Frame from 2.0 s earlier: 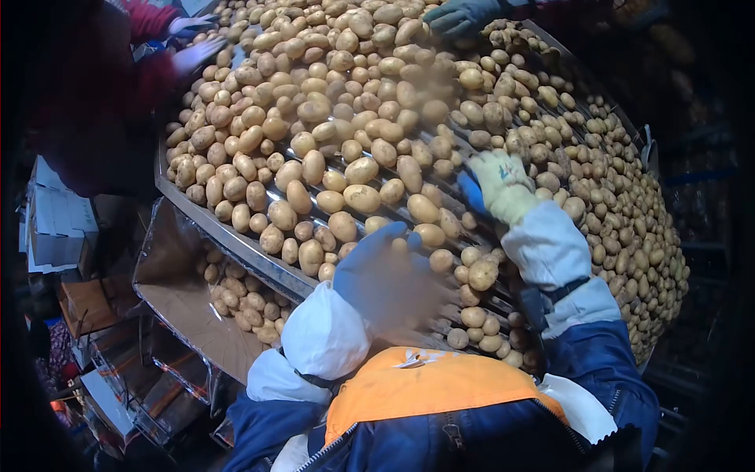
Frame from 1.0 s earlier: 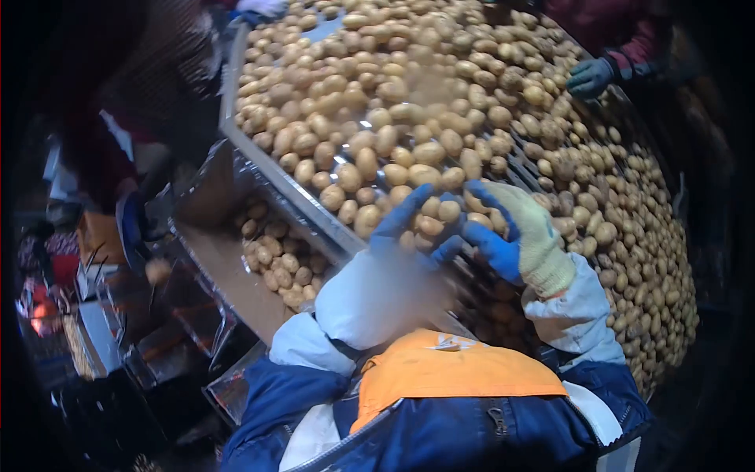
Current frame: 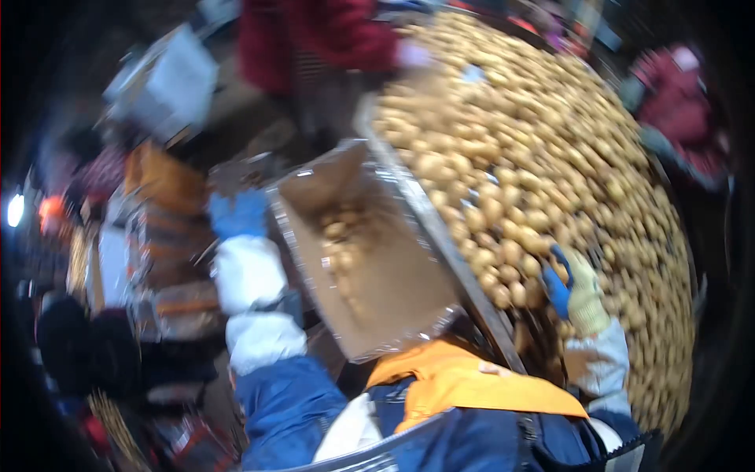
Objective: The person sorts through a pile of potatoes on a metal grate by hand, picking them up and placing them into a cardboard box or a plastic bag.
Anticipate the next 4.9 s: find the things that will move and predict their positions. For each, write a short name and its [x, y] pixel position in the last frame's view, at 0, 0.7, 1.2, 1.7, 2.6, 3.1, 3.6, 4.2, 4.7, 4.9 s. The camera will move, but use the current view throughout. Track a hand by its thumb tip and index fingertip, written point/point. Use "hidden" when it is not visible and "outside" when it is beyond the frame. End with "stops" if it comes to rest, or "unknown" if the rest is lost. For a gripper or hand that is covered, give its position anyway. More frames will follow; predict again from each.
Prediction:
handful of brownish potatoes: hidden hidden hidden hidden hidden [568, 287] [528, 316] [390, 366] hidden hidden
small oval yellow potato: hidden hidden hidden hidden hidden hidden [573, 331] [555, 298] [480, 305] [453, 333]
left hand: [213, 196]/[227, 180] [580, 314]/[595, 286] [555, 264]/[557, 246] [575, 248]/[574, 241] [570, 260]/[584, 277] [560, 255]/[577, 265] [518, 281]/[547, 291] [384, 360]/[403, 335] [307, 345]/[325, 323] [452, 298]/[465, 294]
right hand: [549, 271]/[557, 247] [561, 330]/[570, 312] [554, 341]/[559, 321] [590, 267]/[596, 261] [604, 269]/[606, 257] [609, 298]/[613, 284] [554, 327]/[557, 307] [556, 313]/[544, 272] [465, 325]/[471, 285] [490, 334]/[505, 286]

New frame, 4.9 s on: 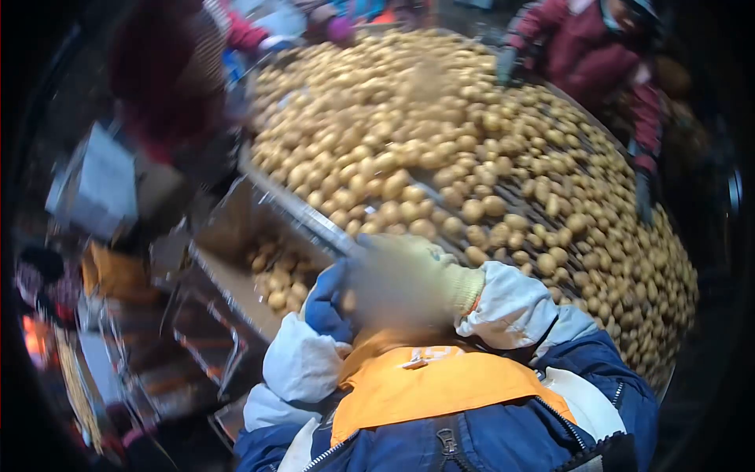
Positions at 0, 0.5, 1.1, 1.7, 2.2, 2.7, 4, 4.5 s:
left hand: [331, 268]/[349, 263] [487, 239]/[510, 213] [443, 156]/[458, 134] [466, 192]/[483, 176] [427, 220]/[442, 205] [474, 210]/[483, 190] [442, 174]/[457, 184] [438, 169]/[451, 178]
right hand: [377, 287]/[371, 238] [540, 244]/[558, 228] [488, 130]/[493, 107] [518, 198]/[523, 186] [499, 204]/[498, 194] [482, 187]/[478, 172] [502, 191]/[499, 172] [491, 179]/[478, 159]

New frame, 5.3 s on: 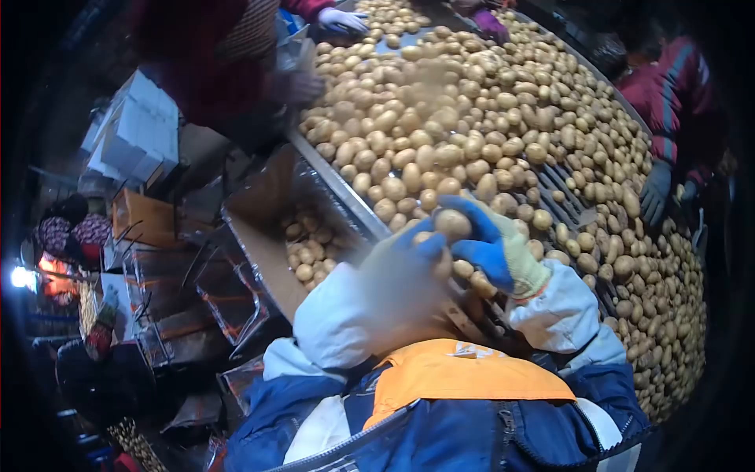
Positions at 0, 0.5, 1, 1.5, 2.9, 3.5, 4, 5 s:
small yellow potato: [423, 240] [275, 283] [291, 250] [238, 234] hidden hidden hidden hidden
left hand: [431, 228]/[442, 220] [242, 265]/[266, 253] [261, 249]/[282, 233] [224, 231]/[239, 227] [502, 194]/[516, 172] [532, 228]/[530, 217] [531, 210]/[534, 210] [528, 212]/[530, 213]
right hand: [455, 251]/[441, 205] [420, 249]/[416, 212] [436, 262]/[432, 228] [444, 261]/[439, 231] [578, 200]/[580, 185] [573, 186]/[570, 177] [555, 191]/[559, 177] [551, 155]/[552, 149]

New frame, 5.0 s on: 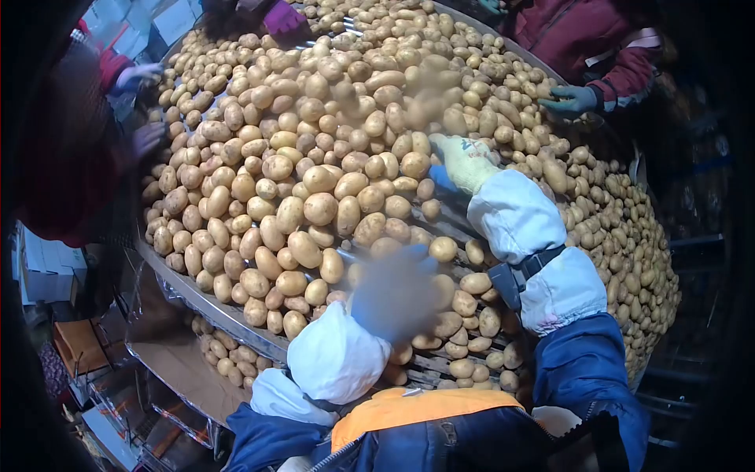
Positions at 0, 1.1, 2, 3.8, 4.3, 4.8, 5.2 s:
left hand: [418, 277]/[423, 273] [334, 268]/[371, 276] [303, 311]/[344, 302] [278, 223]/[267, 188] [293, 263]/[279, 233] [394, 320]/[394, 287] [404, 332]/[400, 304]
right hand: [438, 160]/[438, 148] [411, 200]/[396, 177] [368, 271]/[364, 241] [310, 263]/[292, 235] [556, 209]/[562, 200] [449, 316]/[447, 288] [486, 259]/[494, 246]

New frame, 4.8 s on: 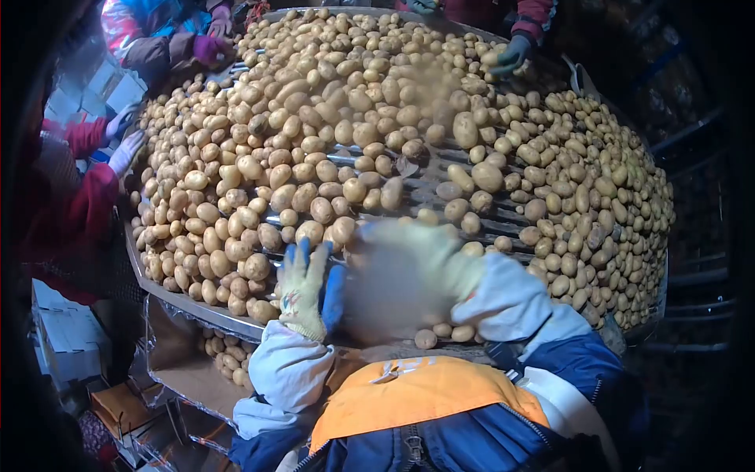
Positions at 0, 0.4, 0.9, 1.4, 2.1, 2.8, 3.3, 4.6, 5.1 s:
pair of large potatoes: [487, 177] [487, 177] [478, 164] [464, 130] [473, 148] [195, 405] hidden hidden hidden
oval tan potato: hidden hidden hidden [351, 306] [309, 382] [276, 437] [225, 445] hidden hidden
left hand: [333, 274]/[324, 245] [336, 278]/[328, 256] [346, 269]/[367, 274] [339, 263]/[361, 269] [327, 261]/[349, 256] [244, 414]/[275, 414] [206, 448]/[201, 430] [231, 443]/[219, 448] [259, 240]/[247, 211]
right hand: [381, 258]/[369, 232] [420, 205]/[427, 192] [476, 181]/[479, 154] [457, 133]/[472, 128] [463, 132]/[468, 134] [187, 385]/[189, 377] [166, 411]/[165, 390] [342, 259]/[320, 221] [317, 231]/[291, 209]

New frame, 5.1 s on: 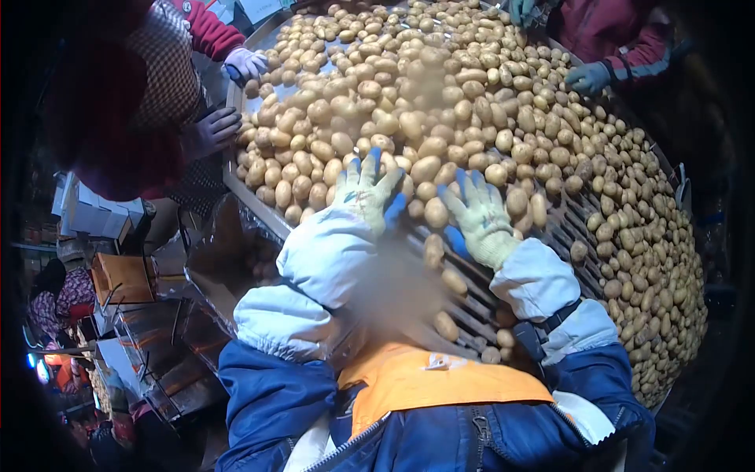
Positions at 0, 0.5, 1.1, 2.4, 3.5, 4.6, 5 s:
pair of yellow potatoes: hidden hidden hidden [404, 268] [268, 300] hidden hidden
left hand: [398, 199]/[399, 166] [393, 138]/[385, 103] [438, 268]/[441, 243] [394, 225]/[413, 244] [255, 283]/[255, 265] [295, 192]/[292, 178] [317, 261]/[325, 247]
right hand: [456, 219]/[443, 187] [441, 156]/[435, 129] [420, 184]/[413, 165] [347, 162]/[329, 142] [528, 234]/[540, 210] [391, 262]/[394, 251] [380, 263]/[389, 252]

